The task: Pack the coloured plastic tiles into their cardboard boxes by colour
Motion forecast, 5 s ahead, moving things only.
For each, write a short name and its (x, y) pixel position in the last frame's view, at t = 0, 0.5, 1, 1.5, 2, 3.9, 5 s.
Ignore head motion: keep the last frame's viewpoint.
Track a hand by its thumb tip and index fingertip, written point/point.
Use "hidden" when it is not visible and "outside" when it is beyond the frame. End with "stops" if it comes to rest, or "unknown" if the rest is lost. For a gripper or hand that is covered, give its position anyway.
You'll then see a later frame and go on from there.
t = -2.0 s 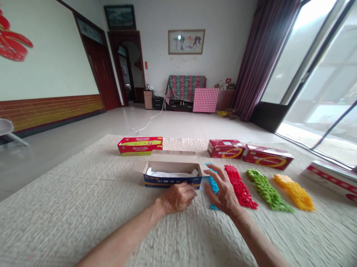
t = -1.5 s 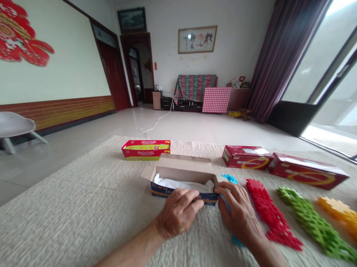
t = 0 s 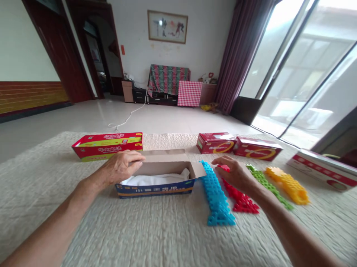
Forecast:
blue cardboard box: (156, 182) (151, 179) (150, 179) (150, 180) (148, 180) (161, 183) (159, 183)
bunch of blue triangular tiles: (221, 217) (221, 217) (221, 217) (224, 232) stops
solid blue square tile: hidden hidden hidden hidden hidden (187, 224) (140, 181)
right hand: (218, 166)/(212, 165) (224, 199)/(216, 196) (222, 216)/(218, 207) (233, 231)/(230, 227) (227, 208)/(223, 204) (192, 234)/(180, 218) (198, 162)/(196, 162)

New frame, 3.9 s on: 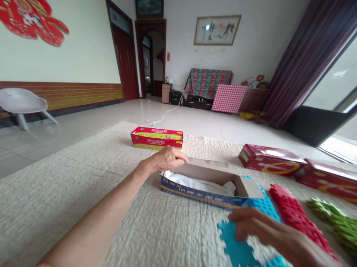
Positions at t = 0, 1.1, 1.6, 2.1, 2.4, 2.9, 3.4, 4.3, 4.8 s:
blue cardboard box: (202, 187) (199, 185) (196, 184) (199, 182) (201, 185) (201, 185) (201, 185) (191, 203) (193, 204)
solid blue square tile: (237, 243) (183, 178) stops
blue square frame tile: hidden hidden hidden (287, 235) (243, 181) (213, 181) (200, 205) stops
left hand: (183, 162)/(188, 166) (184, 166)/(189, 164) (182, 161)/(188, 163) (183, 161)/(189, 163) (184, 162)/(190, 164) (185, 162)/(190, 165) (184, 163)/(189, 166) (174, 176)/(180, 184) (174, 175)/(181, 181)
right hand: (246, 259)/(232, 233) (258, 177)/(254, 176) (284, 226)/(279, 221) (284, 220)/(283, 222) (246, 174)/(245, 174) (217, 174)/(213, 173) (220, 172)/(219, 175) (277, 235)/(265, 209) (278, 235)/(265, 213)

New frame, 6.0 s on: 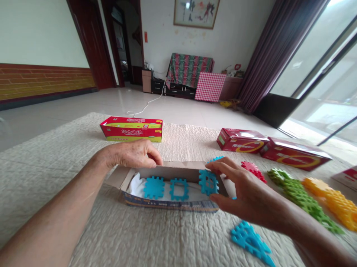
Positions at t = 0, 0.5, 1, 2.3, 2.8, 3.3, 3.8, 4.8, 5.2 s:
blue square window tile: (209, 182) (195, 194) hidden (199, 196) (199, 196) (200, 193) stops
blue square frame tile: hidden hidden hidden hidden hidden hidden (243, 190) (156, 187) (156, 187)
right hand: (216, 192)/(207, 170) (196, 188)/(191, 195) (186, 187)/(189, 196) (209, 195)/(207, 192) (210, 195)/(210, 195) (251, 174)/(248, 176) (239, 181)/(237, 183) (165, 169)/(166, 166) (247, 171)/(247, 173)

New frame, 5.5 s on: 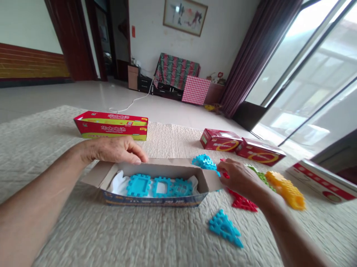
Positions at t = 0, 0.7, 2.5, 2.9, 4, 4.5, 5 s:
blue square frame tile: hidden (221, 174) (162, 188) stops
blue square frame tile: hidden hidden (218, 174) (210, 165) (182, 188) stops
right hand: (223, 176)/(219, 174) (223, 171)/(224, 171) (219, 172)/(216, 172) (213, 160)/(212, 159) (190, 181)/(192, 190) (225, 163)/(219, 160) (219, 167)/(214, 168)

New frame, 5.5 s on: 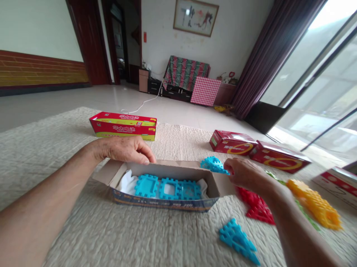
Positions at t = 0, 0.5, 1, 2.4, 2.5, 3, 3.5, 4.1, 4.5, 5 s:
blue tile with round hole: (226, 171) (231, 165) (150, 178) (146, 185) stops
solid blue square tile: hidden hidden hidden hidden hidden (204, 160) (171, 180) (169, 189) stops
blue square frame tile: hidden hidden hidden hidden hidden hidden hidden hidden (222, 168) (200, 175)
right hand: (231, 175)/(227, 172) (232, 161)/(233, 162) (154, 170)/(152, 169) (222, 177)/(221, 173) (222, 177)/(221, 173) (202, 171)/(203, 152) (173, 189)/(175, 167) (227, 168)/(223, 163) (223, 168)/(219, 167) (206, 165)/(202, 165)

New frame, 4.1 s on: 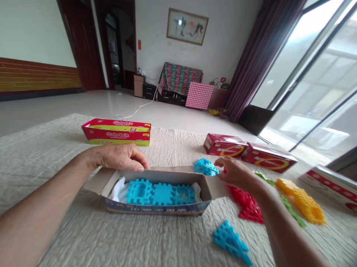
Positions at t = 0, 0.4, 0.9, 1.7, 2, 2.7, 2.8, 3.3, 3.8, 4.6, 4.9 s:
blue square frame tile: hidden (215, 170) (191, 178) (181, 194) (181, 194) (181, 194) (181, 194) (181, 194) hidden hidden hidden
solid blue square tile: hidden hidden hidden hidden hidden (218, 159) (213, 157) (191, 185) (184, 195) stops
right hand: (219, 170)/(215, 166) (216, 171)/(212, 170) (198, 169)/(194, 169) (207, 163)/(203, 162) (212, 167)/(206, 161) (215, 165)/(211, 149) (211, 166)/(208, 148) (192, 196)/(182, 176) (213, 159)/(208, 155) (198, 171)/(193, 173) unknown

